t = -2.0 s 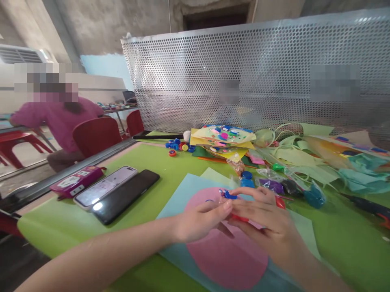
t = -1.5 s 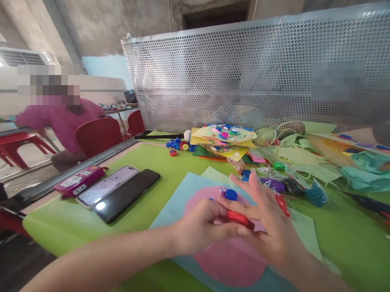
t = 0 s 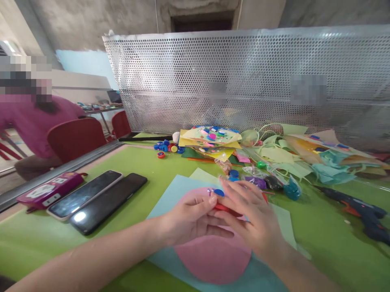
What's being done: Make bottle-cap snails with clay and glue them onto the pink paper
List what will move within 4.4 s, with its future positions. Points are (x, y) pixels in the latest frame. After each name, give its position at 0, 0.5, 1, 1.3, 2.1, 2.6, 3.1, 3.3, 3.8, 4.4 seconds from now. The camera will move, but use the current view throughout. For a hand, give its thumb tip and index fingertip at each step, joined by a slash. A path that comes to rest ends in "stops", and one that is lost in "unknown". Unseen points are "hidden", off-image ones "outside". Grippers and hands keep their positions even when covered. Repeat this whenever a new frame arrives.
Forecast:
red clay piece: (223, 208) (212, 194) (198, 178) (185, 167) (159, 185) hidden hidden hidden hidden hidden
left hand: (220, 197)/(237, 207) (219, 199)/(218, 198) (205, 180)/(205, 177) (192, 162)/(189, 168) (161, 193)/(163, 178) (165, 197)/(171, 181) (162, 208)/(171, 188) (169, 195)/(174, 178) (175, 195)/(182, 178) (162, 215)/(173, 188)
right hand: (221, 206)/(223, 178) (229, 201)/(230, 166) (228, 192)/(225, 172) (226, 236)/(216, 202) (236, 232)/(231, 196) stops

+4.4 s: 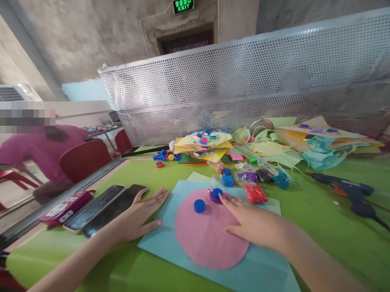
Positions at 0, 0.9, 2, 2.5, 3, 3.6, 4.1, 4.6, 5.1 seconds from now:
left hand: (163, 219)/(171, 193) (169, 194)/(170, 180) (169, 202)/(172, 183) (168, 203)/(166, 186) (171, 191)/(172, 182) (154, 200)/(162, 186) (161, 190)/(161, 186) (157, 209)/(157, 184) (157, 203)/(160, 185)

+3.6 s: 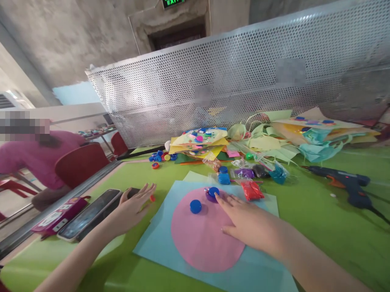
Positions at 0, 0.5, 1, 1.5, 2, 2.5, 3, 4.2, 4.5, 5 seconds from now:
red clay piece: (152, 198) (151, 195) (151, 196) (151, 197) (154, 195) (158, 194) hidden hidden hidden (160, 192)
blue paper with pink circle: (207, 229) (207, 229) (207, 229) (207, 229) (207, 229) (207, 229) (207, 229) (216, 231) stops
left hand: (149, 204)/(158, 189) (156, 193)/(156, 189) (152, 213)/(151, 187) (153, 206)/(156, 187) (147, 234)/(156, 207) (159, 202)/(161, 188) (169, 210)/(171, 191) (169, 186)/(168, 178) (164, 202)/(170, 189) (159, 202)/(162, 185)
right hand: (228, 227)/(218, 194) (227, 226)/(217, 194) (227, 227)/(218, 194) (227, 228)/(219, 195) (227, 227)/(218, 194) (226, 227)/(218, 194) (226, 226)/(219, 194) (229, 209)/(229, 181) stops

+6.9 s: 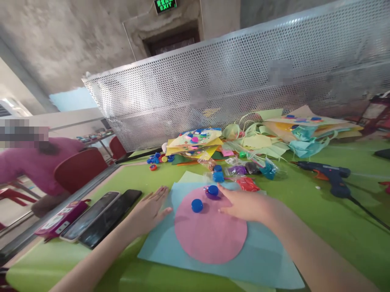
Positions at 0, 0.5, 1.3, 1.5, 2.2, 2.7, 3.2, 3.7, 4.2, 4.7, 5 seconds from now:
blue paper with pink circle: (211, 225) (211, 225) (211, 225) (211, 225) (211, 225) (211, 225) (211, 220) (204, 216) stops
left hand: (168, 207)/(167, 191) (168, 206)/(167, 189) (166, 200)/(163, 181) (173, 188)/(169, 173) (172, 190)/(170, 177) (165, 206)/(158, 192) (168, 189)/(170, 180) (163, 194)/(163, 186) (164, 201)/(160, 187) unknown
right hand: (221, 209)/(218, 183) (226, 189)/(219, 184) (230, 180)/(224, 183) (231, 181)/(225, 184) (222, 184)/(226, 184) (229, 183)/(224, 187) (231, 182)/(226, 186) (226, 184)/(225, 188) (228, 185)/(224, 190) (221, 187)/(224, 187) (211, 207)/(199, 210)

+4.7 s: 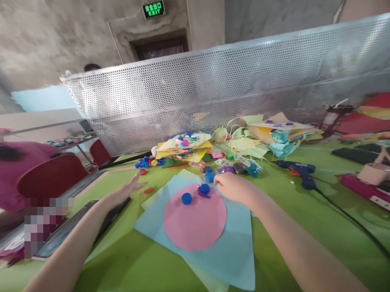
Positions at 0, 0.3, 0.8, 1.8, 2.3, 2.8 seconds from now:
dark blue glue gun: (301, 170) (301, 170) (301, 170) (288, 169) (295, 168) (305, 158)
right hand: (213, 187)/(215, 187) (205, 206)/(192, 210) (182, 259)/(166, 248) (291, 167)/(292, 163) (296, 174)/(303, 173) (300, 162)/(305, 160)

